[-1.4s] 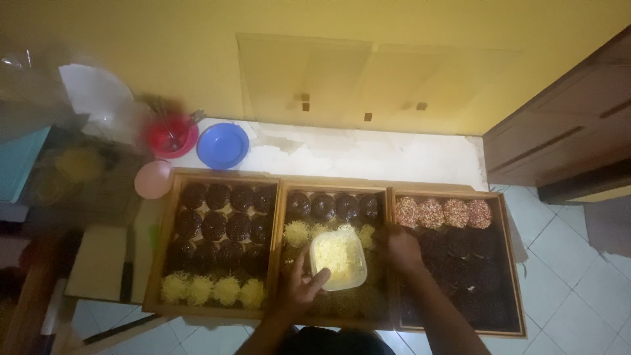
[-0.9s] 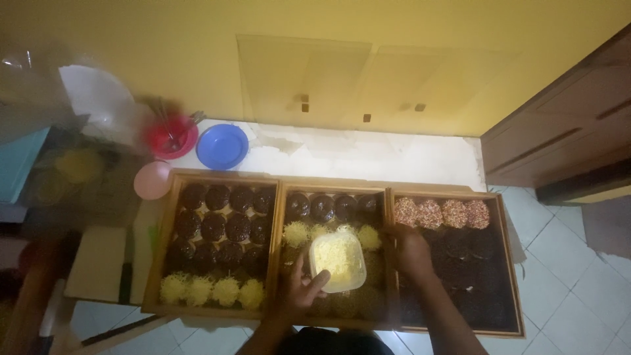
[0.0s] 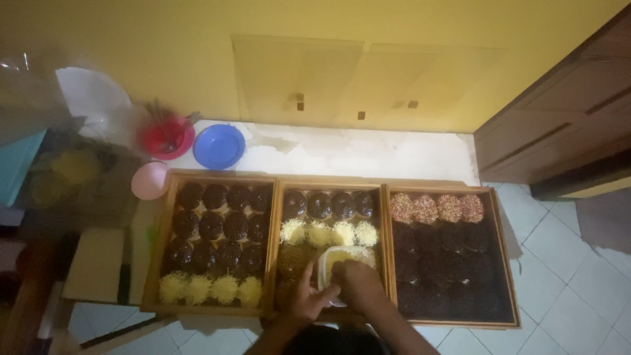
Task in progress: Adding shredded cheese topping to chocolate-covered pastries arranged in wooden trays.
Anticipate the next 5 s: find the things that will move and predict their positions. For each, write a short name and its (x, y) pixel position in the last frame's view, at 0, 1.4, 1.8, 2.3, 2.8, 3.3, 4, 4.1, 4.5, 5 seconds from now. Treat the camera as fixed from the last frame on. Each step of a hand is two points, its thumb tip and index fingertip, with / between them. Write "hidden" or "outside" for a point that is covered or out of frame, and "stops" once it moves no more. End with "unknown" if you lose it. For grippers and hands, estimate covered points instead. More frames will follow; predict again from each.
white plastic tub of shredded cheese: (341, 268) (327, 258) (328, 257) (329, 258) (330, 256) (330, 257) (332, 259) (332, 260) (332, 259) (337, 262)
left hand: (336, 288)/(322, 256) (317, 269)/(298, 246) (316, 269)/(300, 239) (318, 269)/(301, 244) (319, 270)/(303, 242) (320, 273)/(303, 242) (321, 270)/(303, 244) (322, 274)/(305, 243) (322, 271)/(305, 243) (326, 274)/(312, 241)
right hand: (342, 286)/(340, 285) (369, 229)/(375, 235) (374, 227)/(379, 232) (374, 216)/(378, 225) (373, 226)/(375, 225) (369, 221)/(369, 221) (375, 213)/(379, 223) (371, 210)/(378, 224) (366, 221)/(371, 228) (362, 247)/(356, 245)

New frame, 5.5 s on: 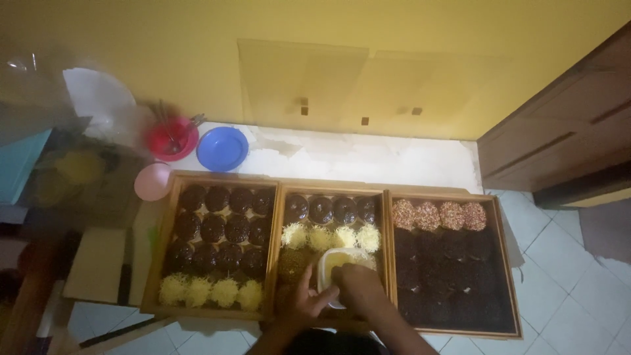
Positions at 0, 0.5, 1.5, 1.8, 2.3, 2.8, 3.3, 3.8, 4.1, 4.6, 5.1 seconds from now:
white plastic tub of shredded cheese: (341, 270) (341, 268) (332, 266) (332, 266) (331, 265) (328, 264) (317, 261) (304, 255) (300, 239) (308, 234) (307, 245)
left hand: (336, 287)/(323, 257) (334, 282)/(314, 250) (320, 281)/(307, 250) (321, 281)/(306, 249) (320, 274)/(304, 248) (315, 273)/(299, 247) (299, 278)/(291, 242) (287, 268)/(305, 266) (291, 264)/(296, 237) (280, 239)/(306, 228) (298, 254)/(292, 227)
right hand: (342, 290)/(341, 287) (344, 280)/(343, 282) (383, 233)/(386, 233) (383, 219)/(385, 230) (378, 223)/(380, 228) (378, 221)/(379, 231) (351, 237)/(351, 240) (323, 265)/(304, 249) (347, 254)/(353, 215) (349, 275)/(365, 217) (334, 224)/(331, 208)

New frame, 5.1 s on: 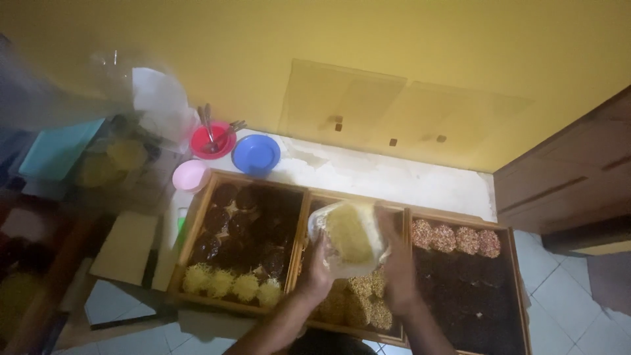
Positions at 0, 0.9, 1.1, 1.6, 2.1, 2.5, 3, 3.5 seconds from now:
white plastic tub of shredded cheese: (347, 239) (339, 243) (334, 243) (309, 243) (279, 250) (274, 251) (285, 227) (275, 219)
left hand: (334, 249)/(330, 224) (309, 234)/(323, 222) (301, 238)/(309, 218) (287, 249)/(282, 227) (257, 255)/(266, 230) (252, 246)/(259, 229) (268, 218)/(276, 209) (252, 214)/(248, 213)
right hand: (381, 216)/(373, 207) (367, 216)/(363, 210) (381, 236)/(378, 224) (300, 257)/(306, 241) (280, 259)/(284, 264) (274, 257)/(276, 254) (287, 218)/(292, 218) (308, 186)/(311, 191)

